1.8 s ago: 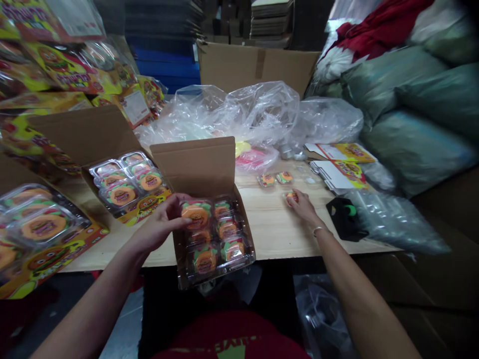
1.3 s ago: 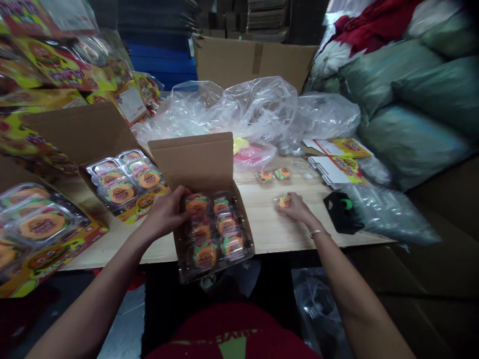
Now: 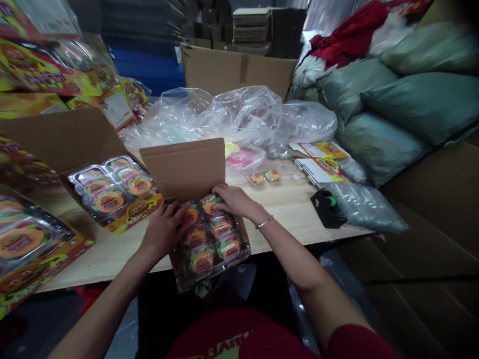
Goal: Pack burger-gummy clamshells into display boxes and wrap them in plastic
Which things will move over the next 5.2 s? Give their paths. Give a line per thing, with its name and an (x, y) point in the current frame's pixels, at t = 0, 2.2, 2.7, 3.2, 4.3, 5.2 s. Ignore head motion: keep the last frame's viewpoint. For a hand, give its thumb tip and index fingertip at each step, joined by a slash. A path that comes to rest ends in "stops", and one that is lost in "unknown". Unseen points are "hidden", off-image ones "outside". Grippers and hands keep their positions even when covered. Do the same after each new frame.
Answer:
open cardboard display box: (202, 221) (245, 212) (245, 212) (245, 212) (245, 212) (244, 206)
burger gummy clamshell: (188, 215) (234, 203) stops
burger gummy clamshell: (213, 204) (259, 204) stops
burger gummy clamshell: (257, 179) (277, 202) (292, 207) (312, 214) (257, 231) (261, 224)
burger gummy clamshell: hidden (192, 213) (186, 212) (234, 228) (230, 229) (232, 223)
left hand: (188, 222)/(189, 205) (199, 214)/(191, 207) (193, 214)/(184, 204) (235, 235)/(238, 219) (233, 239)/(234, 214) (231, 265)/(239, 242)
right hand: (214, 206)/(212, 196) (278, 206)/(276, 196) unknown

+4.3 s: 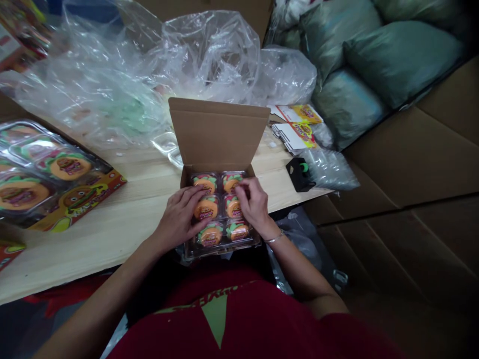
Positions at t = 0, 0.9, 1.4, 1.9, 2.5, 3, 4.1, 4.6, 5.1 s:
open cardboard display box: (219, 189) (219, 183) (221, 181) (220, 181) (221, 183) (221, 181) (156, 198) stops
burger gummy clamshell: hidden hidden (254, 145) (254, 145) (254, 145) (254, 145) (254, 145) (242, 151) (248, 179)
left hand: (210, 218)/(209, 193) (210, 243)/(217, 221) (194, 246)/(205, 233) (198, 243)/(208, 229) (197, 243)/(208, 228) (189, 243)/(192, 227) unknown
right hand: (236, 190)/(236, 188) (245, 238)/(237, 217) (255, 235)/(253, 221) (251, 229)/(252, 225) (257, 233)/(251, 228) (254, 232)/(251, 229) (213, 225)/(214, 217) (243, 155)/(243, 148) (243, 184)/(251, 174)

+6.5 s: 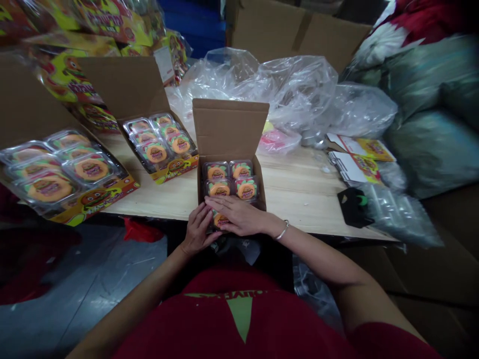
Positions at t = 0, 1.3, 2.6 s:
open cardboard display box: (230, 175) (305, 184) (329, 165)
burger gummy clamshell: (221, 218) (290, 206) (316, 177)
left hand: (220, 235)/(212, 214) (284, 216)/(282, 197) (191, 177)/(190, 169)
right hand: (220, 227)/(205, 206) (290, 213)/(289, 195) (242, 210)/(234, 210)

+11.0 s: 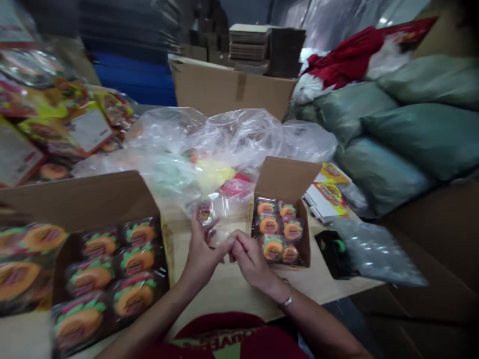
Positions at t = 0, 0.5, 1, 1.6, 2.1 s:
empty clear clamshell: (212, 217) (188, 227) (189, 228) (197, 218) (187, 212)
small white paper label: (259, 225) (194, 269) (187, 273) hidden hidden
left hand: (231, 237)/(198, 206) (194, 239)/(169, 219) (185, 239)/(170, 222) (188, 246)/(190, 212) (169, 232)/(171, 202)
right hand: (233, 239)/(232, 252) (209, 246)/(207, 264) (203, 251)/(199, 267) (231, 240)/(233, 236) (201, 194)/(207, 174)

